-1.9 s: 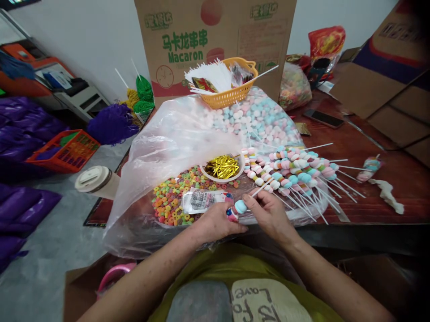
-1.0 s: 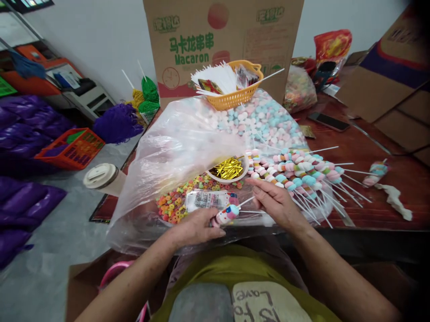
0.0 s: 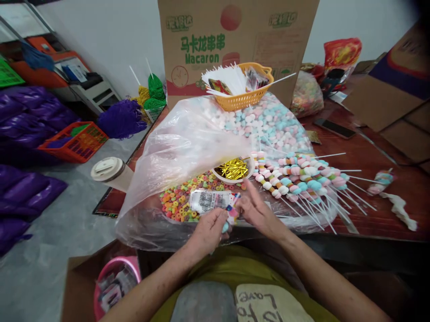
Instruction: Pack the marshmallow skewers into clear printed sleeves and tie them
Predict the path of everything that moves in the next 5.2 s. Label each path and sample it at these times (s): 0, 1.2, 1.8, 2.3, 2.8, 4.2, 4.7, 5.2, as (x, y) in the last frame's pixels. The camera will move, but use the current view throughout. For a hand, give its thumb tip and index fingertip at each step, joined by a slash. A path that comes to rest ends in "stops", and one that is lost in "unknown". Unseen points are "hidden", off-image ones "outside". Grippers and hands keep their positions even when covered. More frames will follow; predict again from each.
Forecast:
blue and pink marshmallow skewer in printed sleeve: (226, 224) hidden (204, 218) (213, 226) (216, 229) (185, 215) (196, 242) (207, 205)
gold twist tie: hidden hidden (245, 168) (221, 203) (224, 205) (195, 236) hidden hidden
left hand: (230, 213)/(228, 226) (216, 217)/(219, 216) (210, 198)/(209, 201) (220, 203)/(220, 204) (225, 210)/(225, 215) (150, 183)/(176, 176) (152, 197)/(181, 212) (203, 216)/(219, 229)
right hand: (240, 203)/(235, 187) (225, 205)/(231, 219) (245, 176)/(248, 183) (231, 207)/(231, 213) (225, 208)/(234, 217) (201, 240)/(201, 243) (205, 215)/(212, 224) (209, 225)/(208, 231)

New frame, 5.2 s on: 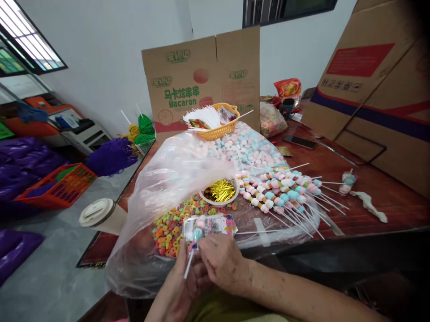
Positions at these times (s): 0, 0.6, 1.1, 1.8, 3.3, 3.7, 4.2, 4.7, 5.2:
blue and pink marshmallow skewer in printed sleeve: (198, 233) (192, 232) (339, 237) hidden hidden hidden hidden hidden hidden
pink and white marshmallow skewer: hidden hidden hidden hidden (265, 203) (253, 227) (219, 208) (253, 217) (258, 219)
clear printed sleeve: (212, 225) (212, 225) (212, 225) (214, 221) (213, 230) (210, 234) (222, 236) (215, 233) (217, 238)
left hand: (195, 244)/(212, 256) (205, 243)/(206, 253) (240, 243)/(241, 248) (207, 223)/(211, 221) (206, 231)/(211, 232) (209, 233)/(213, 238) (222, 240)/(227, 245) (206, 237)/(213, 234) (210, 239)/(215, 238)
right hand: (202, 253)/(202, 260) (220, 249)/(219, 254) (329, 248)/(331, 249) (220, 228)/(218, 219) (282, 215)/(275, 210) (286, 235)/(274, 232) (237, 232)/(239, 227) (276, 228)/(266, 224) (291, 226)/(280, 222)

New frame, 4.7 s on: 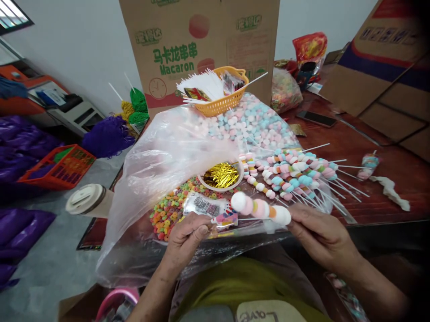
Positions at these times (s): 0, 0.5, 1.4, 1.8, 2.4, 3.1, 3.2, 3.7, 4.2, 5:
pink and white marshmallow skewer: (261, 209) (266, 210) (267, 222) (267, 223) (267, 227) (278, 221) (269, 229) (271, 226) (288, 185) (253, 184)
clear printed sleeve: (215, 224) (217, 228) (219, 227) (219, 229) (217, 230) (213, 238) (213, 238) (213, 237) (220, 229) (224, 227)
left hand: (205, 230)/(213, 227) (210, 233)/(215, 230) (213, 231)/(218, 229) (215, 234)/(221, 233) (223, 236)/(228, 231) (226, 249)/(224, 247) (227, 251)/(225, 244) (227, 252)/(222, 236) (230, 244)/(222, 224) (223, 230)/(221, 240)
right hand: (289, 223)/(278, 219) (308, 220)/(295, 215) (315, 236)/(298, 229) (313, 238)/(298, 229) (310, 239)/(293, 231) (322, 236)/(304, 228) (317, 239)/(299, 229) (321, 238)/(306, 229) (283, 218)/(282, 224) (243, 211)/(244, 219)

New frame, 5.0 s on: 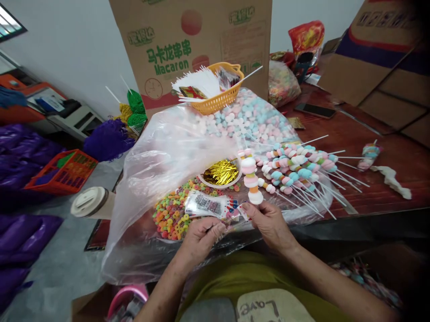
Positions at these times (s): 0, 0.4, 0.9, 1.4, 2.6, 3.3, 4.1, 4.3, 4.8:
pink and white marshmallow skewer: (251, 180) (270, 185) (265, 210) (260, 221) (240, 224) (235, 232) (229, 228) (231, 222) (226, 238)
clear printed sleeve: (226, 223) (220, 215) (215, 217) (223, 227) (232, 226) (222, 234) (228, 229) (231, 221) (220, 243)
left hand: (224, 226)/(222, 235) (204, 223)/(204, 235) (199, 220)/(199, 233) (218, 223)/(219, 229) (238, 225)/(237, 222) (236, 265)/(226, 250) (246, 248)/(235, 239) (245, 242)/(237, 216) (220, 280)/(228, 256)
right hand: (242, 206)/(244, 214) (283, 209)/(277, 214) (303, 225)/(287, 214) (300, 221)/(289, 222) (272, 229)/(274, 237) (271, 227)/(267, 232) (248, 220)/(250, 225) (244, 214)/(250, 219) (264, 211)/(272, 218)

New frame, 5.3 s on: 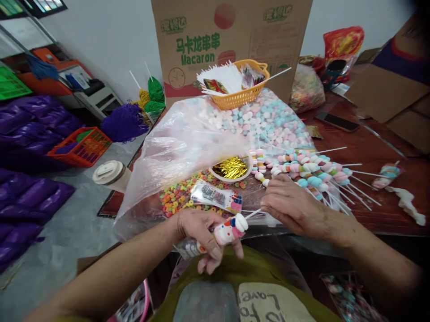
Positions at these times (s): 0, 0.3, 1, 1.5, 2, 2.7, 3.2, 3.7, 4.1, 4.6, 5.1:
pink and white marshmallow skewer: (222, 234) (226, 220) (227, 211) (230, 211) (231, 208) (228, 216) (218, 227) (217, 235) (218, 241) (228, 226) (218, 216)
clear printed sleeve: (214, 239) (222, 221) (223, 212) (227, 211) (227, 209) (225, 217) (213, 230) (213, 238) (215, 244) (227, 227) (217, 217)
left hand: (222, 265)/(240, 261) (225, 241)/(231, 228) (224, 214)/(226, 208) (231, 219)/(233, 207) (226, 214)/(230, 214) (243, 230)/(235, 223) (231, 212)/(233, 220) (230, 220)/(234, 219) (237, 223)/(236, 227) (238, 209)/(237, 213) (227, 200)/(231, 194)
right hand: (263, 209)/(271, 217) (258, 206)/(266, 214) (259, 202)/(267, 211) (257, 201)/(268, 211) (260, 200)/(268, 210) (254, 208)/(257, 216) (251, 205)/(259, 214) (248, 211)/(259, 219) (249, 213)/(260, 221) (249, 204)/(244, 207) (248, 196)/(242, 187)

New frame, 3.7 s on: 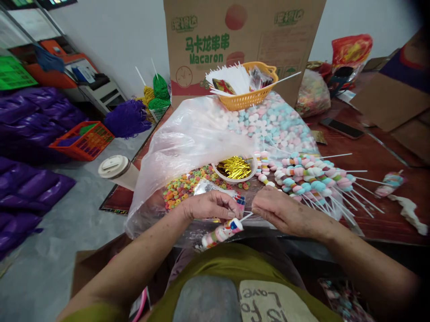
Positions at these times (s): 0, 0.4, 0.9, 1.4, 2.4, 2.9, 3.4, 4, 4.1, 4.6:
pink and white marshmallow skewer: (222, 233) (223, 239) (233, 225) (223, 214) (215, 232) (210, 227) (205, 223) (205, 226) (204, 228) (204, 224)
clear printed sleeve: (218, 236) (220, 241) (232, 226) (222, 215) (214, 234) (209, 229) (205, 224) (204, 229) (203, 230) (204, 226)
left hand: (236, 218)/(239, 218) (244, 222)/(241, 226) (243, 208)/(242, 212) (233, 199)/(236, 194) (235, 212)/(233, 224) (227, 224)/(228, 230) (213, 202)/(214, 211) (212, 205)/(212, 210) (211, 206)/(212, 211) (212, 203)/(213, 207)
right hand: (254, 210)/(264, 220) (256, 213)/(265, 222) (255, 204)/(250, 206) (254, 196)/(248, 187) (239, 199)/(238, 202) (234, 220)/(234, 225) (231, 164)/(229, 167) (233, 160)/(225, 157) (232, 159)/(225, 156) (234, 184)/(236, 190)

